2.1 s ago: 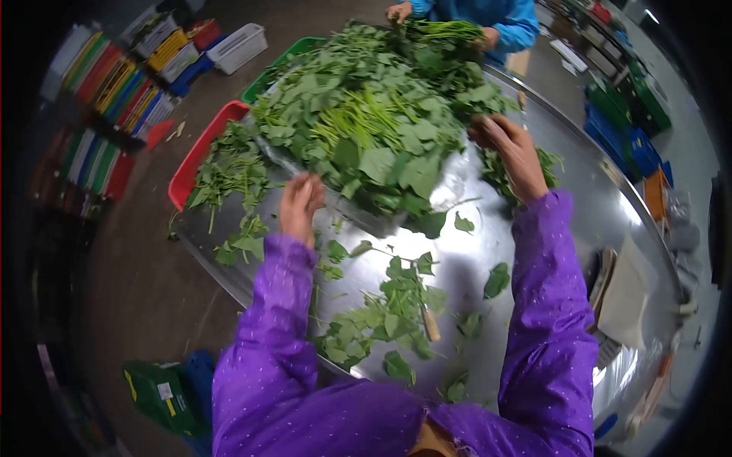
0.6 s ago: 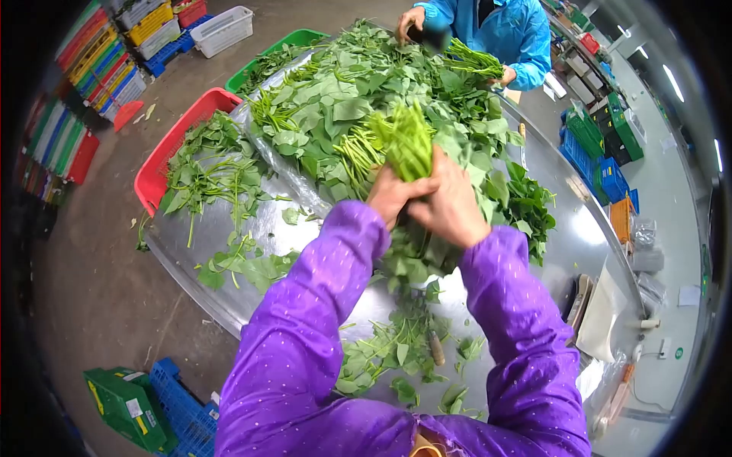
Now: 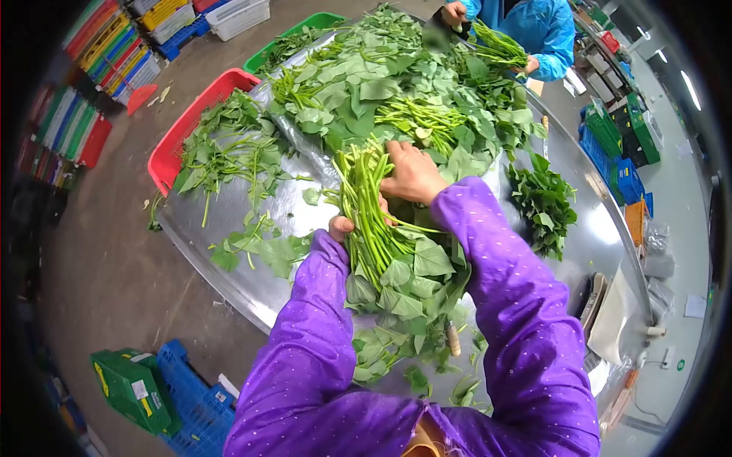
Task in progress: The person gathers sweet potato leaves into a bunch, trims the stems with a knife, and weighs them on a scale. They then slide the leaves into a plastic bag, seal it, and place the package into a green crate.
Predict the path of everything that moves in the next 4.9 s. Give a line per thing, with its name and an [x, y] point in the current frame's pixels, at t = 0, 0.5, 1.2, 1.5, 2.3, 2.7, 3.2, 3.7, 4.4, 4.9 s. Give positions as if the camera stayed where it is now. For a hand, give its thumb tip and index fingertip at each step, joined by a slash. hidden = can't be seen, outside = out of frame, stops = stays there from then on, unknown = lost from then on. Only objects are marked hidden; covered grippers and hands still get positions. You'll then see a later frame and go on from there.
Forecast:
bunch of sweet potato leaves: [387, 234] [386, 253] [458, 353] [467, 369] [404, 430] [387, 406] [383, 416] [375, 411] [376, 422] [372, 410]
knife with wooden handle: [450, 326] [450, 326] hidden hidden [457, 330] [474, 387] [450, 332] [423, 395] [429, 367] [470, 339]
left hand: [344, 228]/[380, 199] [366, 261]/[378, 223] [452, 362]/[465, 327] [437, 400]/[453, 363] [392, 439]/[415, 409] [377, 404]/[410, 388] [357, 430]/[396, 418] [397, 424]/[405, 381] [394, 440]/[411, 399] [381, 424]/[392, 374]
right hand: [382, 181]/[395, 150] [398, 214]/[396, 190] [505, 346]/[516, 282] [439, 388]/[495, 334] [457, 338]/[463, 333] [468, 396]/[476, 380] [459, 350]/[463, 340] [466, 395]/[474, 396] [458, 381]/[465, 373] [470, 360]/[488, 330]

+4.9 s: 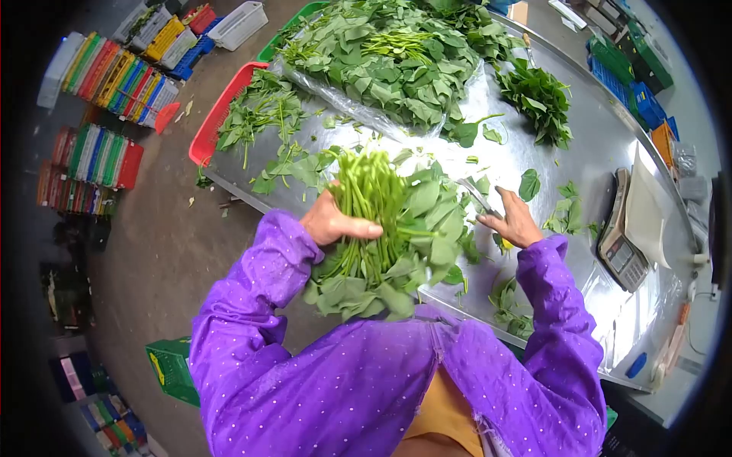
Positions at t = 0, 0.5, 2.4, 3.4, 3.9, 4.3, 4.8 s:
bunch of sweet potato leaves: [375, 234] [414, 243] [444, 249] [440, 260] [441, 256] [423, 229] [427, 286]
knife with wooden handle: [485, 206] [507, 194] stops
left hand: [378, 231]/[385, 184] [404, 175]/[418, 182] [399, 256]/[409, 264] [409, 267]/[422, 272] [395, 267]/[409, 272] [380, 239]/[390, 243] [374, 298]/[398, 279]
right hand: [485, 218]/[499, 191] [436, 258]/[439, 202] [512, 255]/[497, 252] [466, 277]/[454, 276] [464, 278]/[455, 273] [435, 272]/[425, 260] [494, 331]/[493, 315]

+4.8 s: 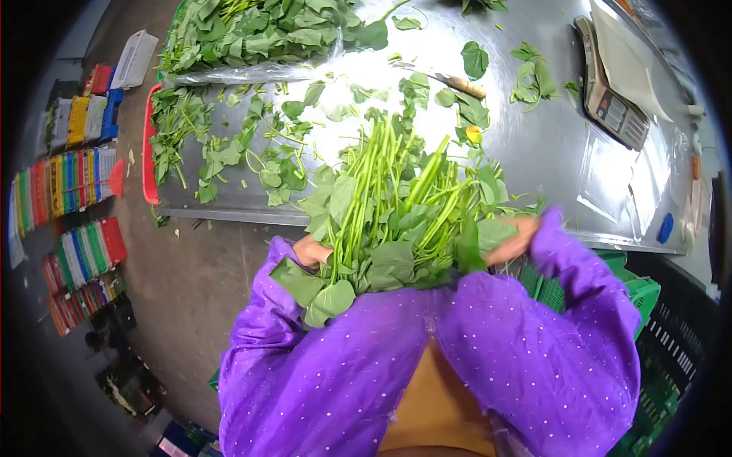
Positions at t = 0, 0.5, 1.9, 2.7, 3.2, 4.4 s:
bunch of sweet potato leaves: [389, 223] [379, 226] [384, 224] [390, 230] [392, 242] [401, 235]
left hand: [334, 261]/[354, 228] [350, 273]/[365, 225] [354, 283]/[377, 243] [353, 284]/[382, 248] [363, 286]/[398, 242] [365, 296]/[391, 241]
right hand: [488, 247]/[483, 225] [428, 234]/[422, 203] [475, 87]/[433, 46] [486, 25]/[483, 30] [383, 158]/[367, 162] [466, 115]/[446, 98]

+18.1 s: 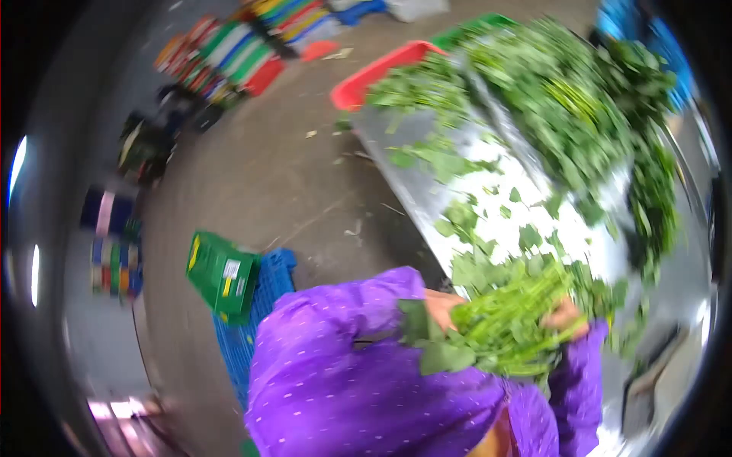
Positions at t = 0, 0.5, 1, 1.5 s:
left hand: [447, 342]/[482, 323] [476, 316]/[491, 306] [483, 307]/[494, 294] [475, 296]/[484, 281]
right hand: [542, 288]/[530, 286] [548, 305]/[547, 305] [567, 288]/[564, 273] [597, 274]/[594, 274]

